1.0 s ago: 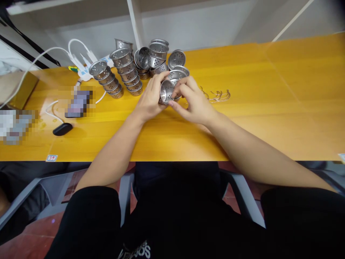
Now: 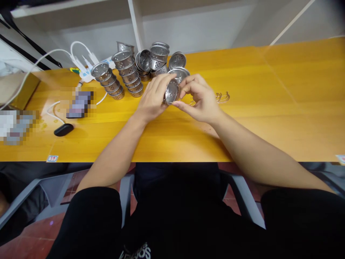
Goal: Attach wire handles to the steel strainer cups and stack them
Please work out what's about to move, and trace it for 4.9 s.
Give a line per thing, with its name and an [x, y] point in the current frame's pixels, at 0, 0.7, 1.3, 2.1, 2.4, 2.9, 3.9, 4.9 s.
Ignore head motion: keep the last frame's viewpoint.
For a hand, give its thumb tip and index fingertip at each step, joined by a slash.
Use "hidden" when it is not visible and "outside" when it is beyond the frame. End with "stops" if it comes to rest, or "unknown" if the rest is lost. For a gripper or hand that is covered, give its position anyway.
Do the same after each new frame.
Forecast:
perforated steel strainer cup: [171, 91] [167, 84] [164, 79] [171, 81] [170, 81] [169, 82] [170, 95] [170, 95]
stack of nested steel strainer cups: [180, 76] [180, 76] [168, 98] [170, 96] [170, 95] [168, 95] [171, 107] [171, 107]
right hand: [172, 110]/[170, 95] [185, 95]/[189, 80] [172, 110]/[170, 75] [172, 107]/[164, 84] [171, 108]/[167, 76] [173, 107]/[172, 77] [170, 94]/[178, 47] [151, 85]/[163, 63]

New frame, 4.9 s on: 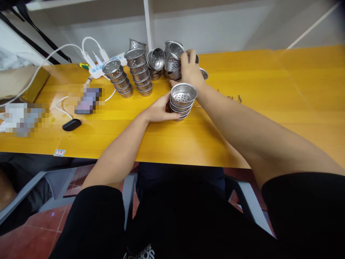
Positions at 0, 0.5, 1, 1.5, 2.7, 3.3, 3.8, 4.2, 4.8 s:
perforated steel strainer cup: [183, 95] [180, 59] stops
stack of nested steel strainer cups: [183, 108] [173, 83] [177, 72] stops
short stack of steel strainer cups: [203, 74] [247, 77] hidden hidden [245, 79] stops
perforated steel strainer cup: hidden [223, 47] [229, 45] [233, 43] [185, 88] [197, 85] [198, 87] stops
perforated steel strainer cup: hidden [215, 53] [221, 52] [225, 50] [172, 96] [172, 91] [172, 89] [176, 93] [178, 94]
perforated steel strainer cup: hidden [213, 62] [218, 61] [222, 58] [179, 106] [183, 105] stops
perforated steel strainer cup: hidden [212, 73] [218, 72] [221, 68] [224, 72] stops
left hand: [181, 119]/[183, 94] [171, 96]/[166, 90] [172, 101]/[173, 93] [171, 102]/[173, 95] [179, 106]/[173, 84] [181, 100]/[172, 80] [178, 97]/[172, 81] [180, 105]/[179, 87] [185, 107]/[180, 86]
right hand: [160, 84]/[173, 62] [204, 86]/[215, 59] [209, 82]/[222, 58] [214, 79]/[226, 57] [181, 103]/[180, 96] [187, 94]/[192, 91] [184, 98]/[185, 84] [176, 109]/[171, 101] [184, 110]/[184, 103]

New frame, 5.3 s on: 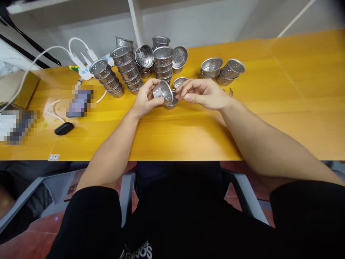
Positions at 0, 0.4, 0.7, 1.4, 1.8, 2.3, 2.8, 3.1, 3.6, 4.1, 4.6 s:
perforated steel strainer cup: [163, 91] [155, 91] [155, 92] [160, 95] [160, 95] [160, 95] [160, 95] [160, 95] [160, 95] [160, 97] [168, 103]
perforated steel strainer cup: [171, 103] [171, 103] [171, 103] [173, 91] [167, 94] [168, 96] [168, 95] [160, 86] [157, 87] [158, 88] [168, 94]
left hand: [162, 105]/[161, 85] [159, 100]/[151, 81] [156, 103]/[152, 84] [171, 112]/[166, 79] [179, 108]/[173, 81] [176, 112]/[176, 87] [174, 110]/[174, 85] [169, 95]/[159, 75] [165, 95]/[154, 83] [162, 97]/[154, 85] [171, 105]/[167, 90]
right hand: [184, 100]/[182, 98] [197, 94]/[200, 90] [200, 97]/[200, 94] [177, 103]/[173, 102] [170, 110]/[168, 107] [174, 107]/[172, 104] [175, 103]/[172, 99] [181, 101]/[182, 97] [183, 113]/[185, 111] [183, 114]/[186, 112] [172, 105]/[169, 98]

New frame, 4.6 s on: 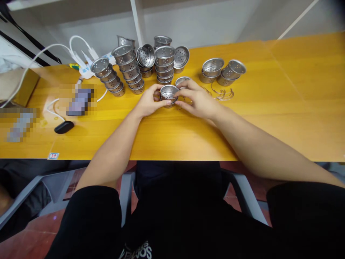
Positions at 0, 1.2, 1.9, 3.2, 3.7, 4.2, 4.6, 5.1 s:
perforated steel strainer cup: [183, 81] [183, 81] [184, 85] [171, 86] [169, 83] [158, 79] [159, 80] [161, 81]
perforated steel strainer cup: [169, 102] [170, 102] [164, 97] hidden hidden [161, 96] stops
perforated steel strainer cup: [169, 94] [170, 94] [163, 88] hidden hidden [161, 92] stops
thin curved wire handle: hidden [175, 99] [182, 106] stops
left hand: [172, 105]/[167, 89] [174, 108]/[172, 84] [165, 98]/[159, 74] [176, 101]/[175, 74] [172, 98]/[168, 70] [161, 89]/[146, 66] [164, 89]/[151, 67] [165, 91]/[158, 72]
right hand: [173, 105]/[170, 98] [173, 103]/[169, 105] [182, 91]/[185, 88] [173, 103]/[173, 91] [179, 100]/[177, 92] [179, 105]/[181, 100] [170, 110]/[164, 82] [169, 109]/[163, 83]

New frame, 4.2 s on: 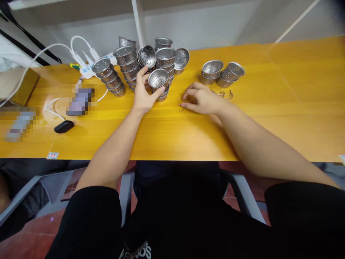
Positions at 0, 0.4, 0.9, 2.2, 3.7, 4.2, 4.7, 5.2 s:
perforated steel strainer cup: [212, 68] [212, 68] [212, 68] [214, 57] [174, 84] [168, 80] [153, 72] [163, 76]
left hand: [162, 90]/[147, 67] [164, 90]/[152, 68] [166, 91]/[158, 73] [166, 93]/[154, 65] [175, 95]/[177, 72] [169, 94]/[165, 66] [157, 83]/[146, 60] [166, 85]/[160, 65]
right hand: [179, 106]/[181, 101] [170, 111]/[164, 83] [169, 109]/[164, 84] [208, 66]/[209, 67] [175, 102]/[176, 91] [182, 96]/[181, 89] [176, 107]/[181, 99] [171, 106]/[167, 76]

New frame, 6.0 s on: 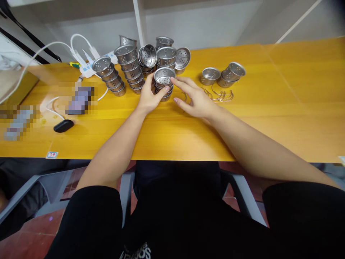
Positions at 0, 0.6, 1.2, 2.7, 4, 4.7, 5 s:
perforated steel strainer cup: [164, 78] [166, 78] [165, 78] [164, 70] hidden hidden hidden
perforated steel strainer cup: [210, 76] [209, 75] [206, 79] [176, 87] [161, 69] [165, 70] [165, 71]
left hand: [166, 89]/[161, 72] [165, 89]/[160, 69] [165, 89]/[156, 68] [180, 106]/[180, 74] [159, 80]/[153, 56] [163, 85]/[162, 60] [162, 84]/[158, 62]
right hand: [172, 105]/[165, 79] [197, 78]/[206, 69] [201, 86]/[202, 88] [183, 100]/[183, 96] [171, 108]/[166, 80] [171, 107]/[167, 72] [173, 105]/[169, 69]

